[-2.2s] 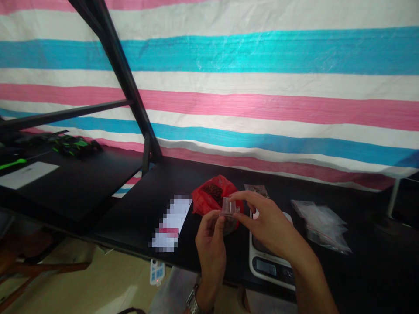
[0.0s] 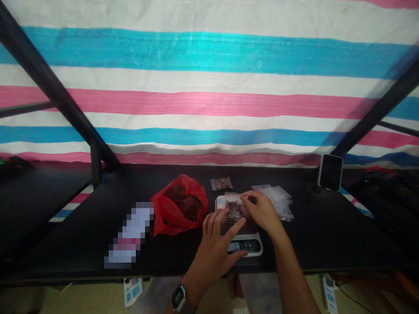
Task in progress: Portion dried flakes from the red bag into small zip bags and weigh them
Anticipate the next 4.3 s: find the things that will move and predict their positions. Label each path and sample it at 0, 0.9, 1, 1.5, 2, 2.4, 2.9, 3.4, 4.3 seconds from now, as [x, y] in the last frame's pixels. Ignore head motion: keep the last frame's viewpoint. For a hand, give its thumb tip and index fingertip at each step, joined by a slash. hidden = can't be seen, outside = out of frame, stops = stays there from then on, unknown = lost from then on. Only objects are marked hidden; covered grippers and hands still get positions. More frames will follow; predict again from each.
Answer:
small clear zip bag of flakes: [234, 212] [234, 210] [234, 210] [235, 210] [217, 201] [191, 213] [187, 214] [192, 208] [178, 208]
left hand: [239, 247]/[243, 220] [197, 237]/[206, 227] [197, 237]/[206, 229] [195, 243]/[205, 236] [197, 222]/[199, 209] [184, 212]/[193, 212] [179, 210]/[194, 214] [184, 207]/[191, 204] [168, 204]/[177, 198]
right hand: [241, 195]/[239, 198] [249, 192]/[245, 192] [248, 193]/[243, 192] [239, 195]/[236, 193] [225, 196]/[223, 199] [192, 200]/[192, 190] [190, 197]/[190, 196] [192, 195]/[192, 195] [181, 196]/[177, 194]

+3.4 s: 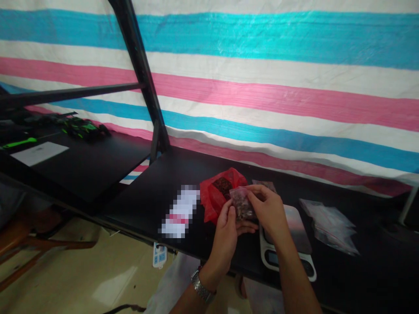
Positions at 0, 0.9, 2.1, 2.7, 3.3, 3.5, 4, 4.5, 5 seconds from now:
small clear zip bag of flakes: [242, 204] [226, 200] [224, 200] [229, 199] [256, 199] [290, 212] [284, 225] stops
left hand: [237, 201]/[236, 199] [222, 194]/[223, 190] [215, 195]/[219, 189] [220, 198]/[220, 190] [235, 209]/[237, 195] [253, 222]/[259, 211] [255, 218]/[263, 213] [244, 213]/[253, 214] [241, 214]/[251, 217]
right hand: [245, 191]/[242, 191] [232, 189]/[225, 186] [234, 186]/[224, 191] [241, 185]/[231, 192] [273, 191]/[267, 193] [300, 198]/[298, 206] [303, 208]/[297, 205] [331, 205]/[319, 204] [313, 206]/[304, 207]

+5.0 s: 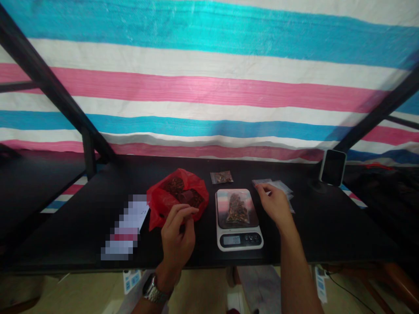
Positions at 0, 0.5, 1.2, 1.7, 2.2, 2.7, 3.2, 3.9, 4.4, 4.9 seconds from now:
small clear zip bag of flakes: [238, 209] [238, 208] [202, 206] [183, 215] [178, 212] [182, 210] [219, 176] [219, 180] stops
small clear zip bag: hidden hidden hidden hidden hidden hidden hidden hidden [272, 194] [192, 212]
left hand: [188, 212]/[198, 212] [191, 216]/[202, 217] [197, 214]/[207, 200] [175, 207]/[180, 204] [167, 209]/[176, 202] [174, 207]/[181, 204] [179, 215]/[180, 199] [183, 223]/[195, 222] [190, 222]/[201, 221] [202, 218]/[190, 199]
right hand: [257, 185]/[253, 188] [245, 191]/[244, 195] [206, 192]/[208, 189] [183, 204]/[182, 209] [181, 203]/[180, 207] [184, 204]/[181, 208] [221, 171]/[220, 172] [264, 188]/[266, 187] [274, 185]/[274, 183] [192, 213]/[188, 215]

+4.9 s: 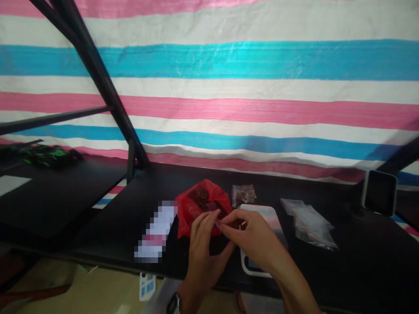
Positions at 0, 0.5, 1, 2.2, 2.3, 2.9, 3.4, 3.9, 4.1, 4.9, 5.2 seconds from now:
small clear zip bag: [221, 225] [219, 230] [194, 224] [188, 218] [196, 220] [206, 221] [214, 217] [212, 220] [221, 234] [222, 254] [222, 254]
small clear plastic scoop cup: [212, 206] [211, 209] [210, 211] [204, 202] [207, 201] [206, 208] [211, 203] [210, 205] [211, 206] [245, 251] [239, 253]
left hand: [229, 232]/[220, 212] [222, 236]/[215, 214] [195, 225]/[188, 211] [191, 215]/[185, 206] [197, 219]/[189, 207] [205, 223]/[199, 208] [216, 221]/[205, 206] [217, 222]/[203, 208] [213, 218]/[208, 209] [185, 248]/[187, 236] [201, 270]/[201, 251]
right hand: [220, 226]/[217, 227] [220, 223]/[220, 225] [208, 208]/[208, 208] [204, 198]/[205, 201] [207, 196]/[209, 199] [208, 216]/[204, 206] [213, 214]/[211, 204] [212, 217]/[208, 207] [211, 216]/[211, 206] [240, 245]/[238, 243] [237, 257]/[229, 249]

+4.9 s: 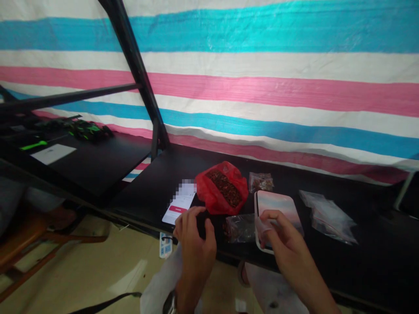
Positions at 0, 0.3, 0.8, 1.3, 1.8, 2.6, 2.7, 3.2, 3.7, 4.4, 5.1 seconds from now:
small clear zip bag: [240, 229] [240, 229] [236, 229] [236, 233] [230, 220] [238, 201] [237, 203] [221, 199] [231, 204] [238, 209] [236, 205]
left hand: [207, 219]/[208, 210] [218, 240]/[219, 225] [221, 235]/[226, 228] [224, 229]/[234, 226] [232, 225]/[222, 198] [234, 206]/[241, 195] [235, 210]/[238, 194] [218, 206]/[221, 199] [225, 211]/[228, 207] [238, 212]/[243, 210] [238, 205]/[244, 201]
right hand: [260, 223]/[257, 222] [256, 234]/[246, 226] [238, 236]/[233, 222] [232, 236]/[225, 224] [230, 225]/[227, 211] [243, 195]/[239, 198] [242, 195]/[239, 200] [234, 188]/[232, 191] [230, 186]/[226, 180] [234, 196]/[237, 199] [230, 187]/[234, 194]

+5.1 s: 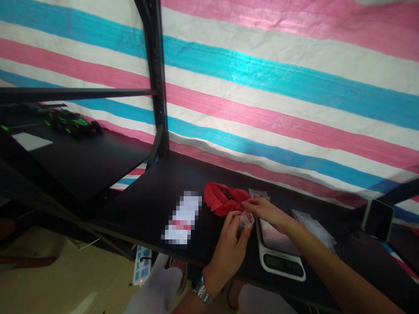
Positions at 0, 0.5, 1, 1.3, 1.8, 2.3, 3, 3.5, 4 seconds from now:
small clear zip bag: [246, 222] [247, 227] [236, 206] [234, 206] [230, 206] [232, 208] [214, 203] [212, 202] [216, 207]
small clear plastic scoop cup: hidden [244, 201] [249, 199] [248, 202] [248, 195] [240, 197] [233, 192] hidden hidden
left hand: [248, 222]/[252, 219] [243, 228]/[242, 213] [242, 212]/[234, 195] [240, 210]/[232, 192] [237, 205]/[232, 195] [240, 207]/[234, 194] [221, 197]/[218, 197] [217, 193]/[218, 196] [220, 197]/[220, 201]
right hand: [237, 203]/[239, 210] [244, 196]/[241, 200] [249, 193]/[244, 195] [248, 195]/[244, 200] [249, 189]/[243, 191] [241, 203]/[237, 189] [231, 193]/[233, 190] [226, 193]/[227, 200] [233, 206]/[234, 208]

